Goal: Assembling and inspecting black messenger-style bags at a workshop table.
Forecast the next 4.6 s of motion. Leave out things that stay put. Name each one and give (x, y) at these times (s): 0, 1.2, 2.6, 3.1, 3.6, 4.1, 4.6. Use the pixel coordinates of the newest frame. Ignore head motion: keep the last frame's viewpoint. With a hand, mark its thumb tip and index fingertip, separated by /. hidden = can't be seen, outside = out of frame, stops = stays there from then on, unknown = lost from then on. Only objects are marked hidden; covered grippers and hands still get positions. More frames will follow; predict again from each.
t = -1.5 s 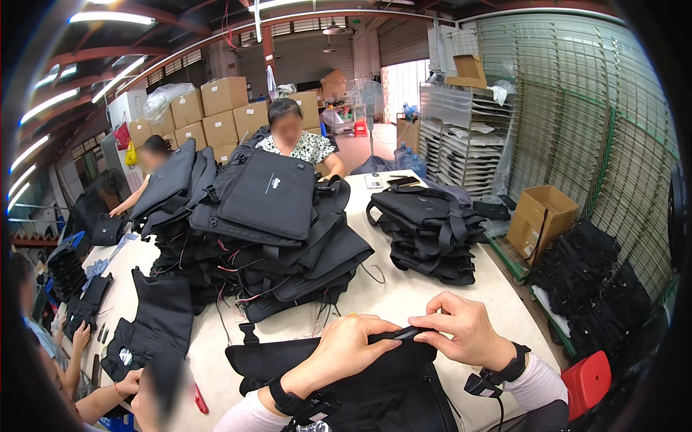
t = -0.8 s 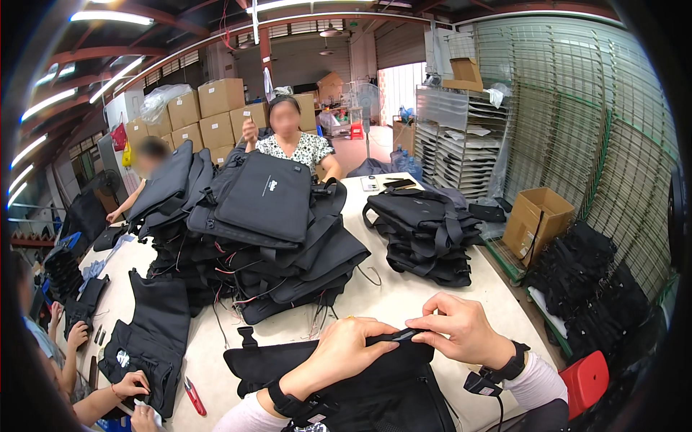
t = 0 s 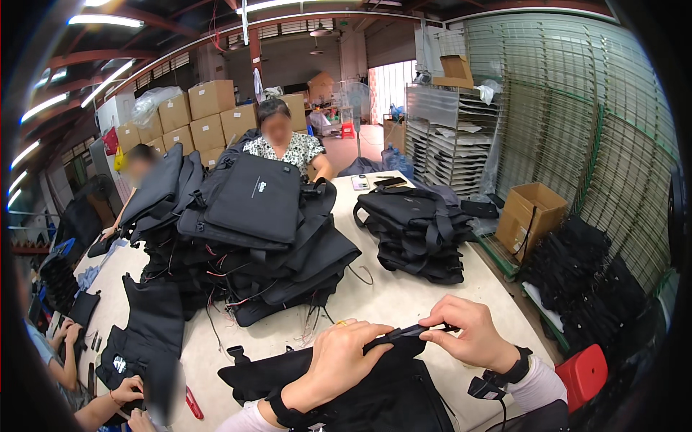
black messenger bag with foil patch: (362, 391) (374, 397) (381, 394) (371, 403) (326, 382) (331, 384) (331, 387)
black thread snips: (419, 329) (420, 338) (416, 339) (429, 314) (467, 322) (453, 358) (449, 359)
left hand: (388, 346)/(390, 331) (389, 341)/(390, 329) (387, 342)/(388, 329) (386, 333)/(395, 309) (234, 316)/(234, 329) (248, 403)/(253, 413) (272, 407)/(261, 404)
right hand: (424, 335)/(426, 324) (416, 344)/(425, 336) (413, 341)/(421, 335) (422, 317)/(420, 309) (456, 319)/(457, 336) (438, 375)/(452, 370) (441, 383)/(445, 365)

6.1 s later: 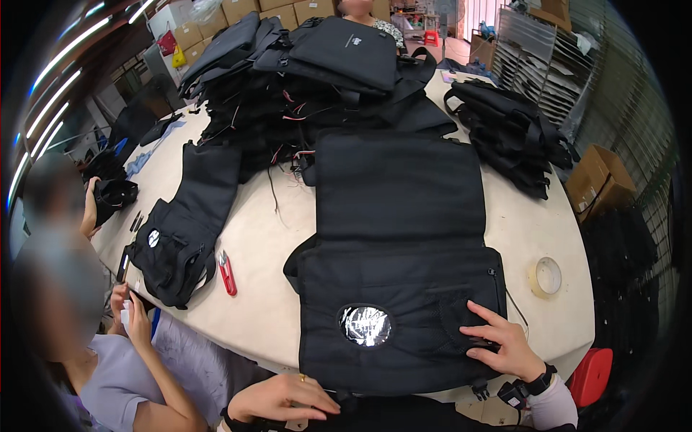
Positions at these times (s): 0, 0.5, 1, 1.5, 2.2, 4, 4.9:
black thread snips: (483, 343) (487, 334) (503, 338) (483, 354) (523, 322) stops
left hand: (325, 420)/(335, 413) (306, 376)/(308, 373) (317, 378)/(321, 364) (311, 368)/(322, 365) (169, 316)/(169, 305) (158, 324)/(153, 312) (155, 321)/(148, 310)
right hand: (466, 356)/(464, 333) (475, 347)/(470, 323) (490, 346)/(488, 335) (471, 362)/(469, 351) (517, 328)/(521, 312) unknown

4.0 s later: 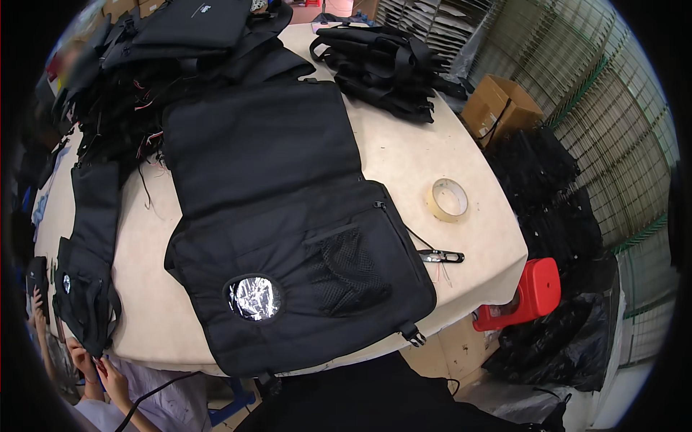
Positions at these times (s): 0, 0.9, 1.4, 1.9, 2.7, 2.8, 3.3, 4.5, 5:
black messenger bag with foil patch: (287, 227) (287, 227) (287, 227) (287, 227) (291, 221) (285, 221) (276, 205) (270, 191) (270, 188)
black thread snips: (440, 256) (440, 256) (440, 256) (440, 256) (433, 256) (435, 250) (466, 250) (393, 239) (391, 233)
left hand: (108, 365)/(99, 355) (105, 363)/(96, 355) (142, 381)/(136, 372) (189, 397)/(178, 377) (382, 327)/(394, 308) (381, 321)/(392, 301) (371, 285)/(376, 268) (359, 258)/(360, 241) (353, 253)/(358, 235)

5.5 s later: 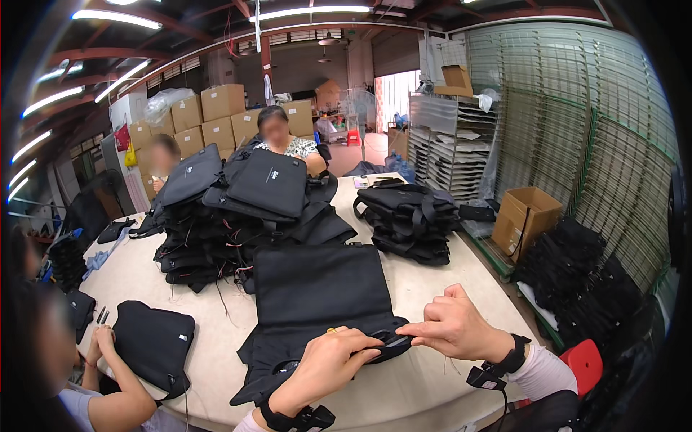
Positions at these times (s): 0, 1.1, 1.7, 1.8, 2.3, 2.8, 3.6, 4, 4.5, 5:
black messenger bag with foil patch: (322, 315) (322, 315) (316, 305) (322, 310) (317, 303) (316, 305) (315, 309) (325, 302) (301, 305) (298, 316)
black thread snips: (400, 340) (425, 304) (428, 308) (429, 306) (407, 318) (398, 316) (416, 281) (422, 269) (301, 335) (288, 353)
left hand: (375, 351)/(379, 342) (388, 374)/(379, 373) (373, 326)/(367, 326) (377, 345)/(366, 341) (365, 325)/(361, 321) unknown
right hand: (412, 343)/(400, 333) (410, 313)/(410, 311) (410, 313)/(410, 311) (411, 312)/(410, 310) (409, 327)/(415, 314) (402, 326)/(411, 318) (406, 289)/(411, 281) (414, 274)/(420, 270) (320, 338)/(323, 324) (298, 364)/(304, 356)

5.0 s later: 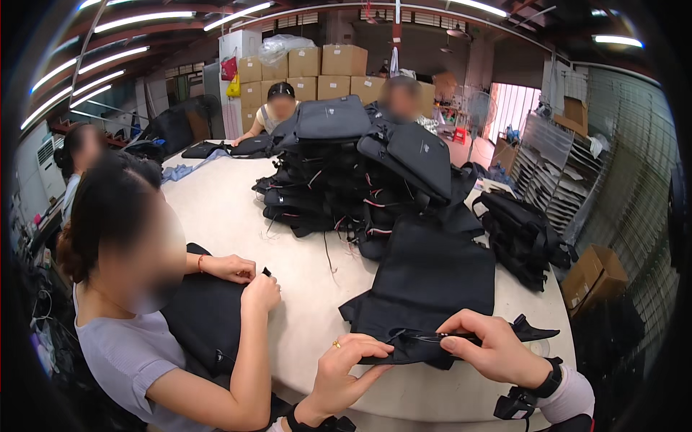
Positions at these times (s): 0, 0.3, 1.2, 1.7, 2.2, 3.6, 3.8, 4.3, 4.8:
black messenger bag with foil patch: (430, 297) (433, 318) (429, 325) stops
black thread snips: (446, 337) (429, 394) (409, 404) (405, 403) (405, 402) (528, 356) (531, 361) (524, 360) hidden
left hand: (388, 363)/(386, 352) (374, 388)/(380, 385) (372, 396)/(368, 398) (365, 392)/(364, 397) (366, 391)/(365, 396) (349, 384)/(351, 369) (368, 423)/(376, 392) (356, 428)/(379, 399) outside/(379, 405)
right hand: (441, 350)/(444, 341) (432, 401)/(437, 389) (410, 413)/(417, 402) (408, 411)/(415, 401) (405, 411)/(413, 400) (528, 362)/(531, 351) (530, 367)/(534, 356) (528, 366)/(531, 352) (499, 308)/(499, 304)

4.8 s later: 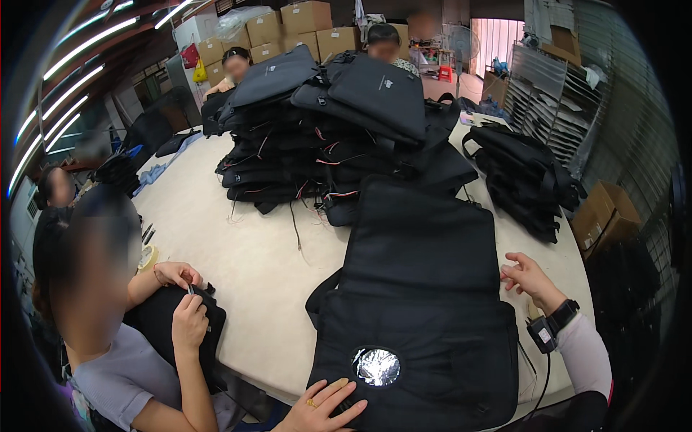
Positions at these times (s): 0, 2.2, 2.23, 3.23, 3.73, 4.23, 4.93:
black messenger bag with foil patch: (416, 308) outside outside outside outside outside outside
left hand: (349, 431)/(361, 402) outside outside outside outside outside outside
right hand: (503, 267)/(503, 262) (483, 416)/(473, 418) (483, 416)/(473, 417) (481, 399)/(466, 400) (476, 396)/(469, 394) (476, 411)/(473, 402) (480, 362)/(490, 345)

